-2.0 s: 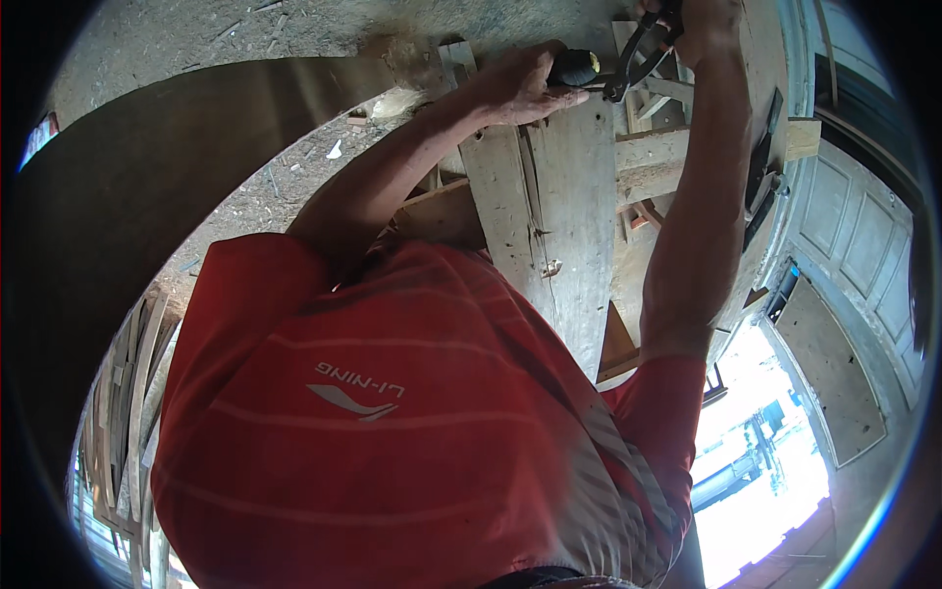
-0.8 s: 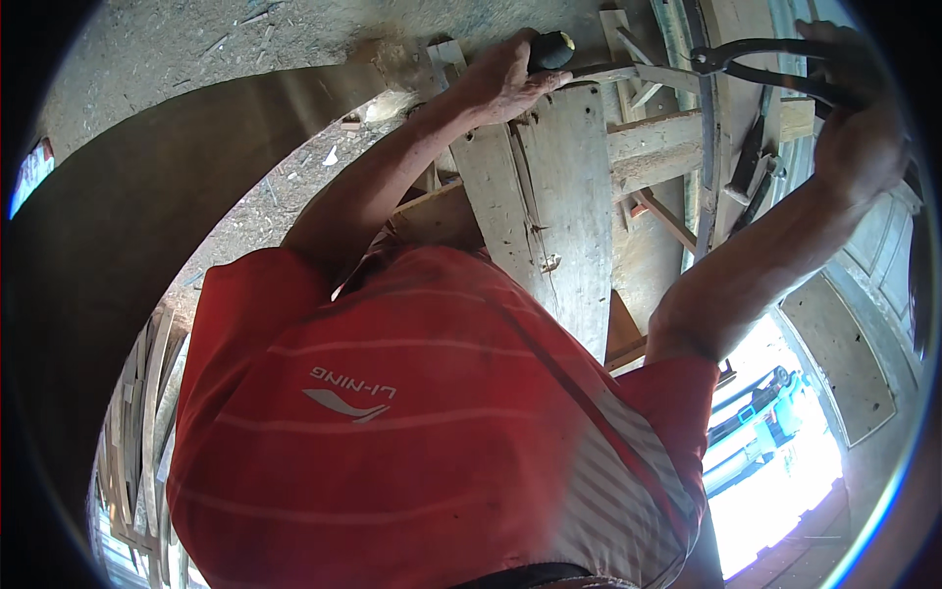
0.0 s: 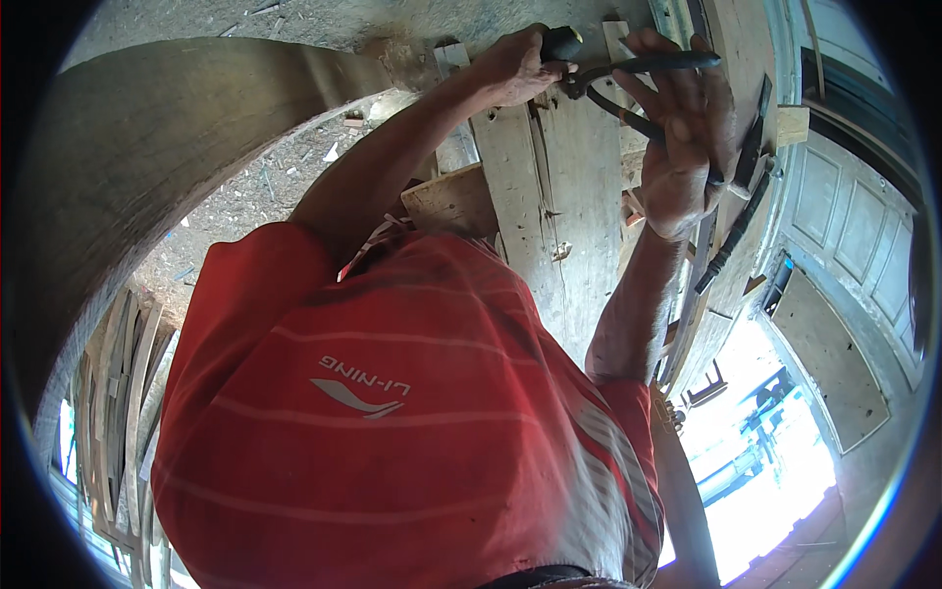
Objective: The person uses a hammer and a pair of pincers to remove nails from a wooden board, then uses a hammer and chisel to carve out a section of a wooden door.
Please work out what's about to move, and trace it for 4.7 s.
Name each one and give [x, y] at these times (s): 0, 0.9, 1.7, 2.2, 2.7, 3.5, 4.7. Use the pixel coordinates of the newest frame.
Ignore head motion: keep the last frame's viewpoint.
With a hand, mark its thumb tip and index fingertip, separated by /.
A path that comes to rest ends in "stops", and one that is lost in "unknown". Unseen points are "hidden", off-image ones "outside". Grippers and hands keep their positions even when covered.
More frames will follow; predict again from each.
black metal pincers: [640, 91] [635, 97] [626, 57] [598, 37] [721, 127] [562, 150] [540, 92]
black and yellow screwdriver: [559, 44] [564, 41] [549, 42] [553, 43] [486, 30] [465, 64] [484, 58]
left hand: [576, 66]/[562, 52] [584, 79]/[569, 41] [556, 70]/[536, 52] [558, 64]/[544, 52] [516, 64]/[482, 35] [495, 105]/[481, 66] [501, 96]/[484, 55]
right hand: [694, 116]/[696, 40] [723, 129]/[624, 64] outside outside [810, 148]/[764, 98] [627, 182]/[629, 74] [631, 24]/[578, 54]

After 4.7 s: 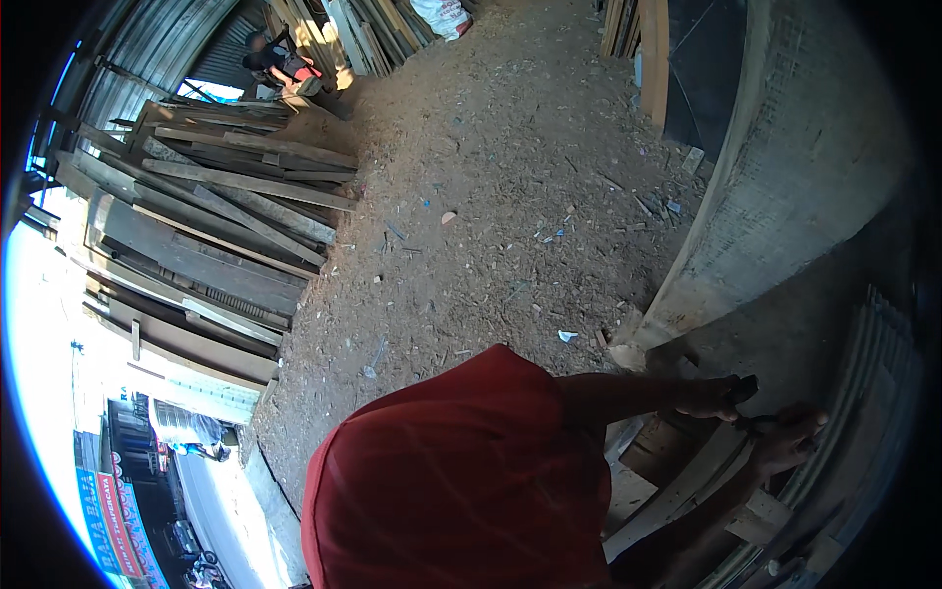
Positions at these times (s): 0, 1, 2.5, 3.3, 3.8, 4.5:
black metal pincers: [765, 426] [792, 484] [583, 544] outside [616, 499] [508, 588]
black and yellow screwdriver: [740, 390] [735, 383] [684, 471] [629, 489] [686, 446] [693, 436]
left hand: [729, 418]/[739, 389] [728, 411]/[731, 399] [682, 460]/[716, 483] [624, 480]/[662, 510] [678, 441]/[718, 464] [686, 432]/[721, 459]
right hand: [822, 416]/[792, 420] [845, 508]/[834, 485] [548, 567]/[554, 558] [503, 572]/[502, 560] [583, 501]/[573, 494] [506, 574]/[507, 558]

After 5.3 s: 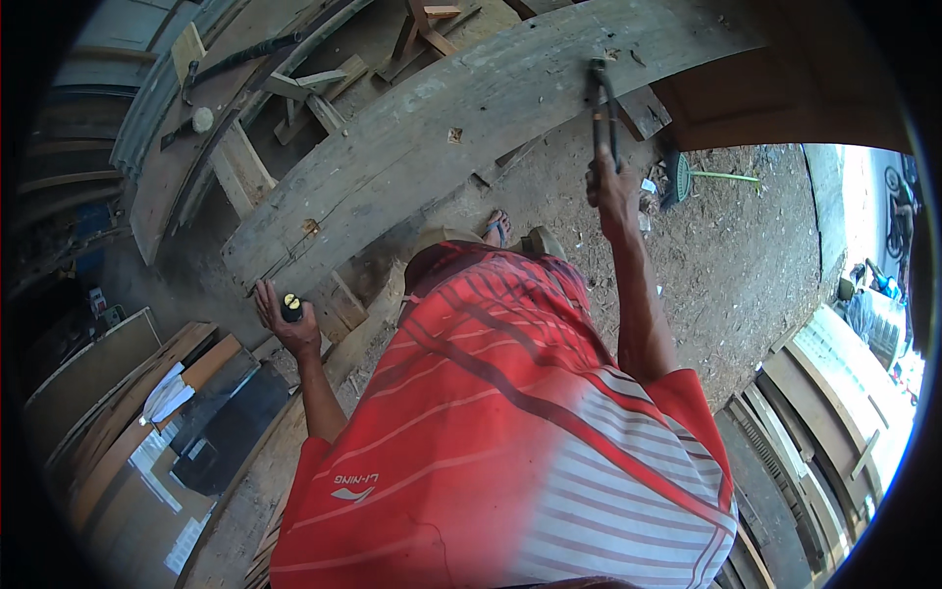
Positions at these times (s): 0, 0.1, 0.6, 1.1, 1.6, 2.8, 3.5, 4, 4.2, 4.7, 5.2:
black metal pincers: [603, 115] [517, 148] [579, 120] [574, 100] [565, 105] [589, 124] [624, 84] [691, 109] [686, 106] [711, 76] [690, 84]
black and yellow screwdriver: [293, 307] [292, 307] [286, 306] [271, 230] outside outside stops
long weathered wooden board: [456, 130] [456, 130] [456, 130] [456, 130] [456, 130] [456, 130] [456, 130] [456, 130] [456, 130] [546, 92] [482, 126]
right hand: [602, 146]/[593, 168] [535, 184]/[540, 205] [584, 155]/[580, 176] [585, 133]/[580, 158] [579, 136]/[570, 162] [586, 158]/[577, 191] [640, 131]/[625, 149] [686, 133]/[678, 153] [679, 129]/[667, 148] [702, 78]/[691, 77] [674, 106]/[666, 117]

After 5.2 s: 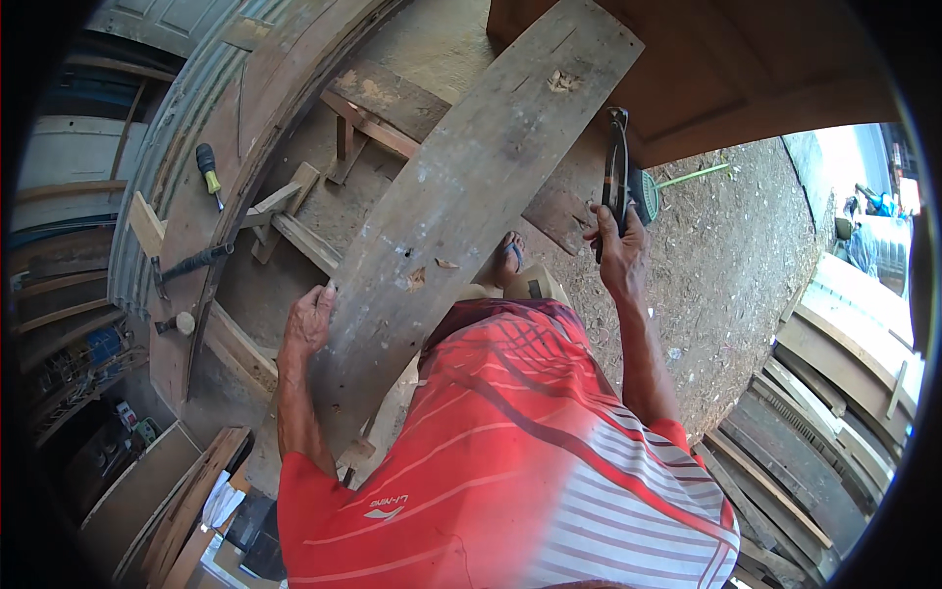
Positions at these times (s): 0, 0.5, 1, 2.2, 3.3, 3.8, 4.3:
black metal pincers: [617, 169] [571, 177] [584, 139] [636, 157] [642, 163] [633, 177] [607, 158]
long weathered wooden board: [434, 228] [448, 238] [450, 221] [466, 246] [557, 180] [555, 184] [449, 232]
left hand: [330, 286]/[327, 302] [344, 312]/[327, 299] [436, 319]/[399, 282] [464, 322]/[447, 277] [582, 83]/[555, 102] [554, 91]/[541, 109] [480, 146]/[456, 119]
right hand: [601, 209]/[596, 213] [578, 218]/[585, 211] [606, 171]/[611, 178] [638, 186]/[637, 205] [661, 183]/[651, 186] [657, 194]/[645, 190] [630, 175]/[635, 177]

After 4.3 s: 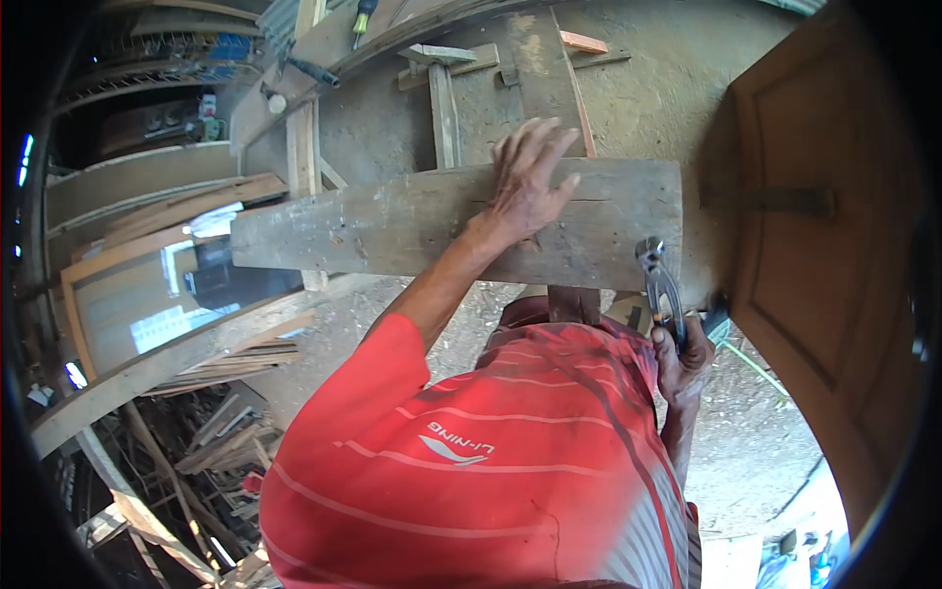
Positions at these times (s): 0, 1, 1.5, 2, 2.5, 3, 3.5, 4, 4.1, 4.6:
black metal pincers: [662, 292] [681, 202] outside outside outside outside stops
long weathered wooden board: [464, 221] [371, 233] [356, 246] [462, 240] stops
claw hammer with dark handle: [309, 69] [309, 69] [309, 69] [309, 69] [300, 81] [286, 100] [441, 189] [519, 274] [564, 292] [601, 349]
chisel with worn wooden handle: [274, 100] [274, 100] [274, 100] [274, 100] [274, 100] [274, 100] [262, 120] [286, 132] [293, 135] [370, 176]
left hand: [571, 176]/[570, 137] [440, 183]/[429, 189] [434, 171]/[425, 182] [436, 158]/[434, 164] [442, 136]/[445, 140] [415, 157]/[417, 159] [310, 75]/[296, 75] [282, 97]/[279, 86] [298, 102]/[290, 88] [371, 167]/[375, 143]
right hand: [656, 326]/[666, 330] [686, 241]/[695, 246] outside outside [342, 54]/[344, 43] [361, 130]/[373, 120] [479, 275]/[487, 264] [515, 350]/[531, 343] [536, 360]/[551, 354] [560, 392]/[575, 386]

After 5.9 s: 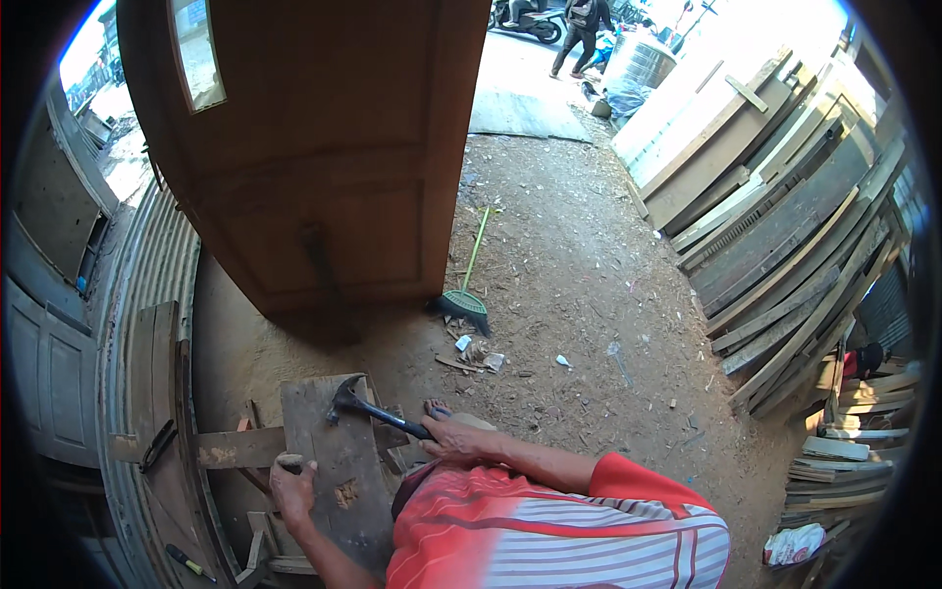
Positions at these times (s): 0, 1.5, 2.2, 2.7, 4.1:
claw hammer with dark handle: [383, 415] [406, 400] [392, 411] stops
chisel with worn wooden handle: [293, 464] [214, 450] [230, 427] [238, 423] [221, 444]
left hand: [312, 467]/[292, 460] [222, 415]/[217, 409] [240, 432]/[209, 411] [235, 407]/[237, 410] [226, 430]/[228, 430]
right hand: [424, 445]/[429, 432] [432, 421]/[444, 415] [426, 429]/[437, 422] stops

